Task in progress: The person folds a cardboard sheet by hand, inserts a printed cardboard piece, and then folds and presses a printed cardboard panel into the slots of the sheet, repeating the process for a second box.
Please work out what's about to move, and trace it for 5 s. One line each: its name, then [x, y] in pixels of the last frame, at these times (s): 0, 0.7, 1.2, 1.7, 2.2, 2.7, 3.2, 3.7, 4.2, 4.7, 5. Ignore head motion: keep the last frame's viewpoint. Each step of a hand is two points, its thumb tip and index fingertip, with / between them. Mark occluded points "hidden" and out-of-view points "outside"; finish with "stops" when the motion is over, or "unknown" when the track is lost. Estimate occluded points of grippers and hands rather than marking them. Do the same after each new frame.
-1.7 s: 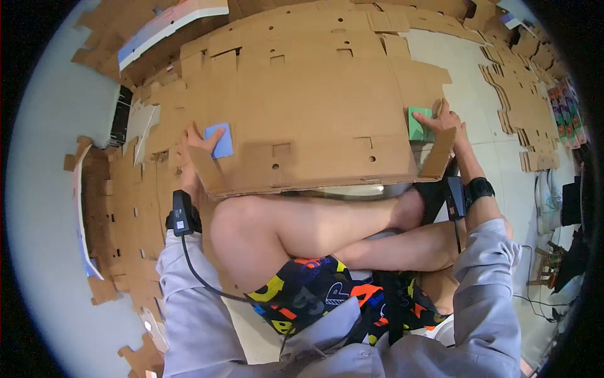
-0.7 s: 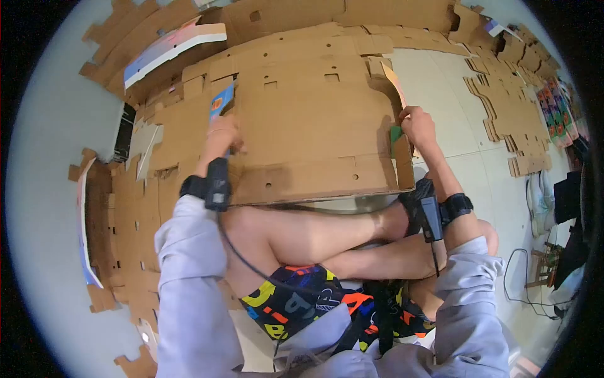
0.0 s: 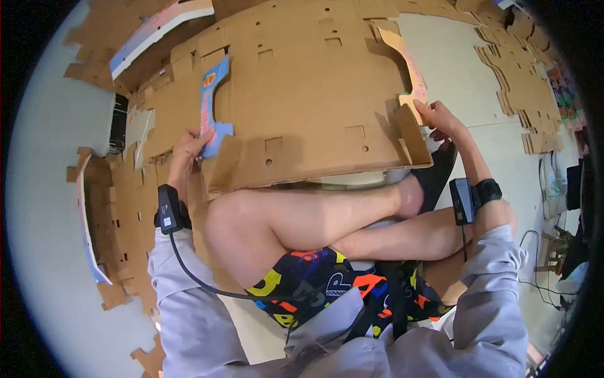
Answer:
die-cut cardboard box blank with printed underside: [307, 93] [306, 86] [315, 87] [321, 70] [342, 18] [424, 5] [435, 21] [440, 43] [543, 49] [535, 93] [535, 93]
die-cut cardboard box blank with printed underside: hidden hidden hidden hidden [239, 83] [239, 83] [239, 83] [239, 83] [239, 83] [284, 70] [246, 82]
left hand: [211, 132]/[201, 136] [191, 129]/[198, 142] [190, 108]/[204, 123] [234, 84]/[222, 84] [228, 68]/[242, 78] [285, 68]/[339, 77] [334, 103]/[352, 95] [332, 119]/[330, 101] unknown
right hand: [413, 103]/[425, 113] [466, 142]/[430, 133] [337, 192]/[314, 179] [304, 168]/[300, 160] [335, 147]/[334, 134] [522, 204]/[518, 171] [482, 202]/[488, 179] [472, 203]/[478, 190] unknown

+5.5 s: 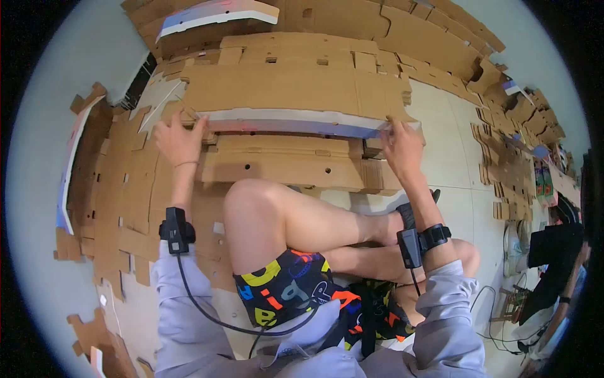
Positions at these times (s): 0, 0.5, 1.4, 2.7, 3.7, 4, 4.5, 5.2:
die-cut cardboard box blank with printed underside: [294, 87] [298, 83] [312, 106] [310, 109] [320, 110] [334, 109] [329, 107] [321, 117]
left hand: [203, 119]/[179, 111] [208, 114]/[205, 115] [248, 153]/[249, 136] [266, 142]/[255, 141] [271, 155]/[253, 153] [266, 157]/[248, 159] [269, 157]/[253, 156] [268, 156]/[255, 154]
right hand: [382, 135]/[390, 121] [385, 108]/[397, 96] [375, 140]/[378, 133] [345, 131]/[361, 138] [409, 178]/[418, 175] [431, 175]/[421, 172] [401, 156]/[424, 152] [394, 147]/[402, 135]

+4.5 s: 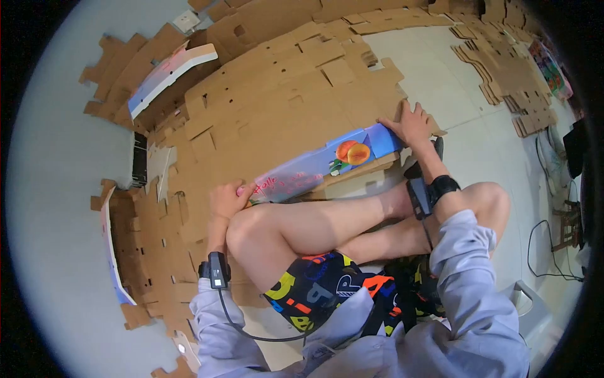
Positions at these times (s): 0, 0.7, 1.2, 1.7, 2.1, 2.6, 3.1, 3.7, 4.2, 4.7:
die-cut cardboard box blank with printed underside: [278, 118] [278, 129] [280, 124] [265, 115] [263, 125] [265, 122] [269, 127] stops
left hand: [254, 185]/[243, 189] [254, 184]/[246, 185] [255, 183]/[245, 185] [199, 212]/[198, 211] [228, 216]/[219, 198] [212, 220]/[194, 209] [219, 248]/[202, 228] [210, 213]/[186, 203] [206, 199]/[197, 196] [201, 202]/[211, 203]
right hand: [382, 121]/[407, 104] [368, 117]/[373, 100] [373, 130]/[391, 139] stops

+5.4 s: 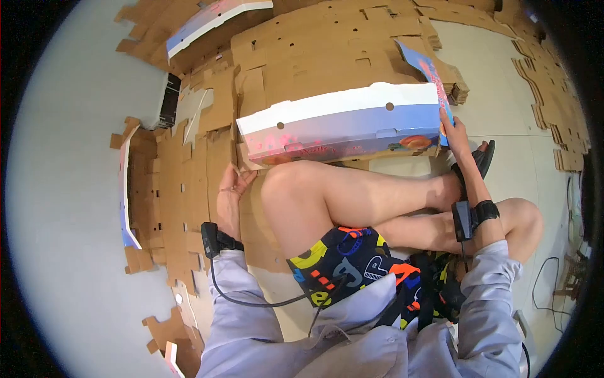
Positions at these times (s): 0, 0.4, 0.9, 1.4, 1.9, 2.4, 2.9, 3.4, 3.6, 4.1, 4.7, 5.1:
die-cut cardboard box blank with printed underside: [330, 77] [330, 81] [329, 78] [329, 67] hidden outside [362, 59] [383, 67] [381, 76] [373, 84] [364, 87] [362, 84]
left hand: [234, 158]/[244, 157] [233, 158]/[232, 147] [238, 156]/[230, 150] [242, 159]/[236, 140] [130, 65]/[130, 49] [218, 61]/[248, 39] [251, 91]/[260, 95] [258, 94]/[259, 88] [287, 110]/[281, 110] [314, 138]/[314, 120] [313, 143]/[307, 133] [313, 130]/[310, 129]

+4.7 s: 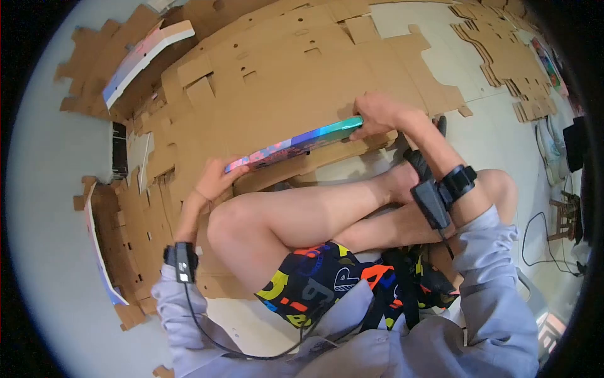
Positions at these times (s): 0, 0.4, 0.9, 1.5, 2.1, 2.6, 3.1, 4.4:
die-cut cardboard box blank with printed underside: [288, 99] [287, 98] [286, 85] [291, 94] [297, 82] [292, 34] hidden [464, 51]
die-cut cardboard box blank with printed underside: [311, 165] [311, 165] [311, 165] [311, 165] [311, 165] [311, 165] [311, 165] [223, 106]
left hand: [249, 172]/[243, 161] [246, 159]/[245, 157] [243, 139]/[242, 136] [179, 168]/[170, 169] [192, 147]/[194, 147] [186, 143]/[186, 146] outside [204, 210]/[195, 197]
right hand: [354, 140]/[366, 123] [341, 129]/[361, 119] [339, 115]/[358, 104] [369, 169]/[355, 183] [313, 167]/[309, 169] [338, 97]/[341, 91] unknown

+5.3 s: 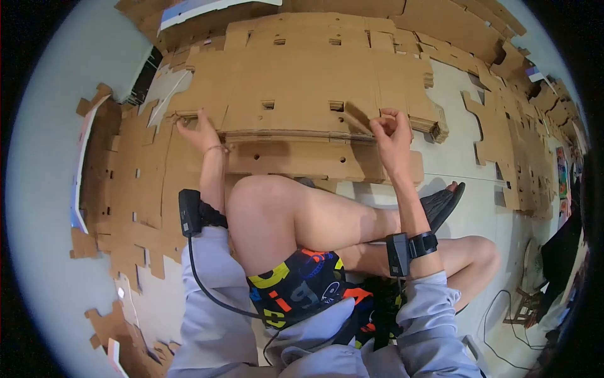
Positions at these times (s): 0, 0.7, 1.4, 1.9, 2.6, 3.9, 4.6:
die-cut cardboard box blank with printed underside: [304, 80] [319, 80] [317, 87] [320, 80] [313, 85] [313, 86] hidden
left hand: [201, 111]/[180, 116] [247, 127]/[239, 116] [291, 112]/[283, 116] [272, 159]/[277, 130] [277, 149]/[276, 129] [269, 131]/[261, 120] [383, 111]/[399, 24]
right hand: [374, 121]/[381, 113] [388, 116]/[387, 122] [382, 106]/[385, 116] [377, 110]/[382, 106] [340, 139]/[362, 130] [350, 140]/[361, 127] unknown

